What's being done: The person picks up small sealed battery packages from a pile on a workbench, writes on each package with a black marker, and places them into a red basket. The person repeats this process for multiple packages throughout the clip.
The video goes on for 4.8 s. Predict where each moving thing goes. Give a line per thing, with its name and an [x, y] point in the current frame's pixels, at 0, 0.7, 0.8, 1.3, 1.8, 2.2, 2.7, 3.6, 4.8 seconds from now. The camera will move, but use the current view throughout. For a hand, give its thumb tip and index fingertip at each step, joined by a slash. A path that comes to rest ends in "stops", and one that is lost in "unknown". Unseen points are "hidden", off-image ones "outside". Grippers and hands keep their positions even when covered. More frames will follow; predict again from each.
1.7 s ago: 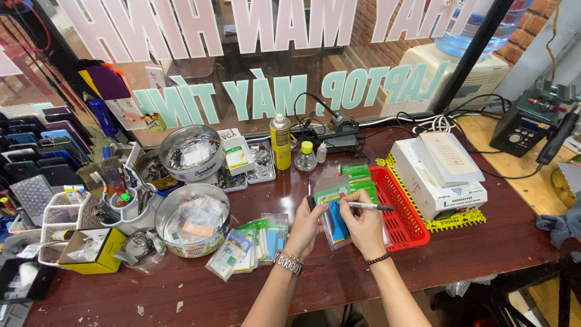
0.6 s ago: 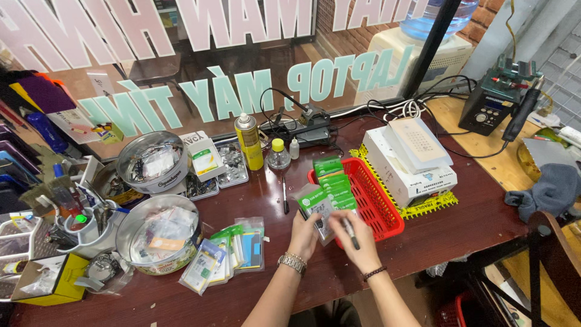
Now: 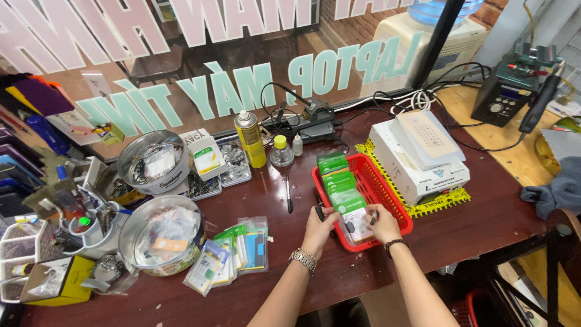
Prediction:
black marker with white barrel: [374, 218] [310, 192] [310, 193] [313, 196] [320, 195] [335, 194] [349, 193] [342, 193] [347, 192]
black marker cap: [320, 213] [291, 206] [289, 206] [270, 201] [263, 194] [269, 186] [278, 189] [285, 191] [285, 191]
green-topped battery package: [254, 244] [253, 231] [254, 229] [259, 203] [281, 200] [291, 195] [296, 198] [299, 201] [299, 202]
left hand: [341, 211]/[331, 206] [282, 239]/[271, 218] [279, 237]/[273, 218] [273, 214]/[269, 204] [286, 187]/[274, 187] [288, 182]/[278, 183] [297, 190]/[288, 189] [305, 192]/[295, 190] [305, 192]/[295, 190]
right hand: [360, 209]/[365, 203] [297, 184]/[293, 183] [297, 184]/[293, 183] [299, 189]/[294, 187] [303, 196]/[304, 192] [317, 190]/[315, 186] [333, 182]/[334, 175] [318, 192]/[320, 190] [322, 188]/[324, 186]

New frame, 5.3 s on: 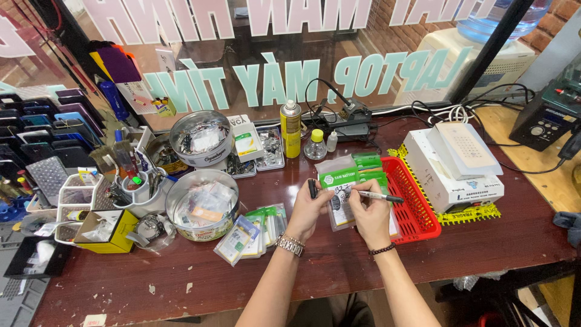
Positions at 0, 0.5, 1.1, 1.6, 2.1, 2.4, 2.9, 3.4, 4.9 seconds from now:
black marker with white barrel: [376, 195] [381, 194] [381, 195] [373, 208] [362, 210] [374, 186] [370, 189] [370, 188] [405, 190]
green-topped battery package: [341, 193] [342, 192] [340, 193] [336, 188] [326, 187] [338, 196] [339, 197] [338, 196] [342, 200]
left hand: [332, 192]/[322, 189] [334, 189]/[325, 186] [331, 191]/[320, 188] [325, 185]/[318, 185] [323, 187]/[318, 173] [324, 186]/[329, 177] stops
right hand: [352, 190]/[356, 191] [357, 186]/[360, 185] [359, 186]/[362, 186] [353, 201]/[351, 195] [345, 198]/[344, 179] [348, 186]/[347, 183] [345, 187]/[348, 189] [345, 189]/[349, 192] [388, 174]/[382, 170]

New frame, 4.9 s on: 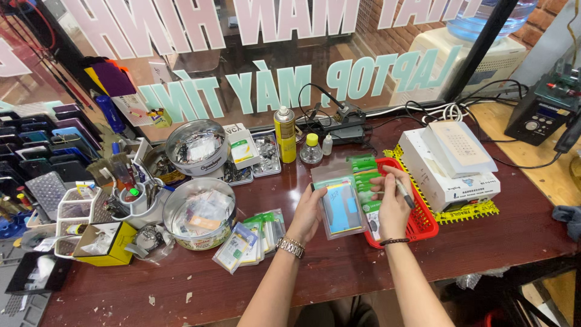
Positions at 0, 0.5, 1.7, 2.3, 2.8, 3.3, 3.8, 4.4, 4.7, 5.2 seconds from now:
black marker with white barrel: [402, 191] [411, 200] [330, 192] [319, 203] [312, 212] [346, 202] [344, 206] [372, 192] [369, 196] [369, 196]
black marker cap: [312, 188] [345, 204] hidden hidden [235, 216] [277, 199] [291, 197] [307, 196] stops
green-topped battery package: [340, 203] [389, 199] [381, 219] stops
blue-topped battery package: [236, 248] [236, 248] [228, 250] [243, 239] [262, 212] [311, 191] [324, 187] [333, 196] stops
left hand: [323, 188]/[329, 181] [361, 200]/[357, 200] [265, 220]/[251, 214] [257, 239]/[230, 234] [259, 208]/[243, 205] [298, 194]/[286, 194] [314, 194]/[303, 193] [324, 198]/[315, 195] [327, 197]/[318, 194] [328, 196]/[319, 193]
right hand: [384, 175]/[378, 171] [391, 188]/[388, 189] [315, 185]/[310, 183] [303, 199]/[298, 199] [297, 207]/[293, 206] [323, 199]/[324, 188] [331, 197]/[334, 187] [345, 190]/[345, 189] stops

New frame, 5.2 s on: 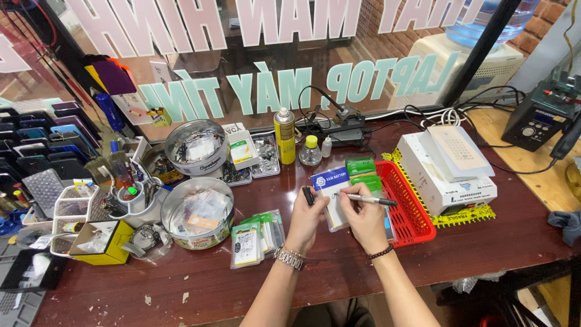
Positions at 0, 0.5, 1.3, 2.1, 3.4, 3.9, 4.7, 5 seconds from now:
black marker with white barrel: [368, 199] [373, 196] [372, 196] [438, 187] [326, 198] [313, 206] [342, 204] [357, 206]
black marker cap: [308, 195] [308, 195] [309, 195] [351, 190] [291, 203] [289, 202] [285, 201] [294, 196]
blue-topped battery package: [335, 199] [336, 198] [336, 198] [399, 179] [394, 178] stops
green-topped battery package: [245, 244] [245, 244] [245, 244] [245, 244] [245, 244] [245, 241] [308, 196] [321, 193]
left hand: [327, 198]/[317, 195] [328, 197]/[318, 195] [327, 198]/[318, 196] [369, 192]/[361, 187] [303, 204]/[292, 200] [262, 238]/[234, 234] [302, 197]/[294, 198] [310, 196]/[301, 196]
right hand: [342, 195]/[345, 194] [345, 192]/[348, 193] [346, 192]/[350, 193] [419, 172]/[414, 177] [312, 188]/[309, 184] [297, 200]/[294, 197] [323, 200]/[322, 193] [334, 199]/[331, 190]

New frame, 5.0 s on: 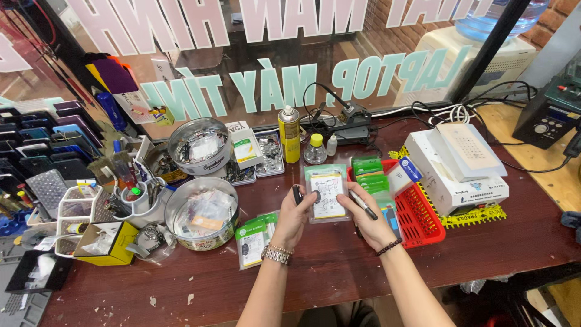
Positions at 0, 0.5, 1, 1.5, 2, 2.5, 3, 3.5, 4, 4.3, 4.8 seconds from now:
black marker with white barrel: [362, 204] [364, 207] [370, 210] [376, 211] [380, 215] [378, 215] [364, 221] [389, 203] [386, 191] stops
black marker cap: [298, 194] [299, 195] [297, 192] [300, 191] [307, 194] [306, 194] [311, 195] [316, 193] [321, 191] stops
green-topped battery package: [327, 193] [329, 193] [328, 190] [333, 190] [343, 193] [341, 193] [346, 188] [351, 198] [352, 204] stops
left hand: [314, 194]/[305, 194] [315, 196]/[306, 195] [313, 192]/[305, 193] [314, 191]/[307, 192] [322, 195]/[315, 195] [321, 196]/[313, 195] [329, 194]/[320, 195] [335, 196]/[332, 185] [341, 198]/[338, 185] stops
right hand: [339, 197]/[336, 188] [342, 198]/[338, 192] [349, 197]/[345, 198] [353, 196]/[351, 199] [359, 199]/[354, 202] [358, 199]/[353, 201] [351, 202]/[355, 199] [367, 195]/[364, 187] [355, 194]/[359, 193] stops

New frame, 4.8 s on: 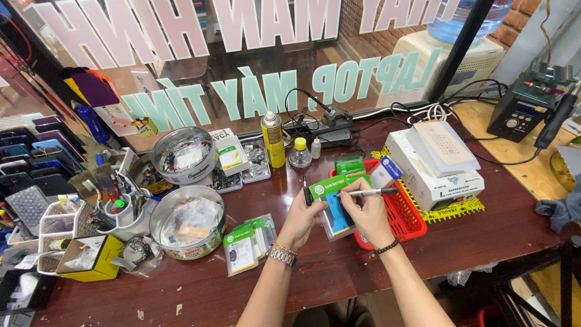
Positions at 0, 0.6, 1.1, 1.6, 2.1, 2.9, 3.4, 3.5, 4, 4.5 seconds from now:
black marker with white barrel: [369, 193] [368, 191] [377, 189] [366, 193] [365, 193] [368, 191] [380, 205] [351, 223] [378, 209] [377, 210]
black marker cap: [308, 196] [308, 196] [308, 197] [307, 195] [307, 195] [308, 195] [299, 194] [296, 192] [301, 191] [304, 192]
green-topped battery package: [334, 207] [334, 207] [335, 207] [333, 205] [333, 207] [333, 206] [328, 198] [321, 193] [336, 184] [334, 187]
left hand: [326, 202]/[324, 188] [326, 203]/[324, 187] [325, 202]/[325, 188] [325, 201]/[324, 187] [324, 202]/[323, 189] [325, 201]/[325, 189] [317, 195]/[313, 184] [315, 192]/[309, 182] [321, 189]/[310, 189] [324, 194]/[312, 193]
right hand: [341, 194]/[345, 195] [342, 192]/[345, 193] [347, 187]/[350, 188] [338, 195]/[342, 196] [337, 197]/[342, 198] [341, 195]/[345, 197] [357, 191]/[353, 186] [334, 210]/[341, 198] [359, 194]/[354, 192] [356, 195]/[353, 191]

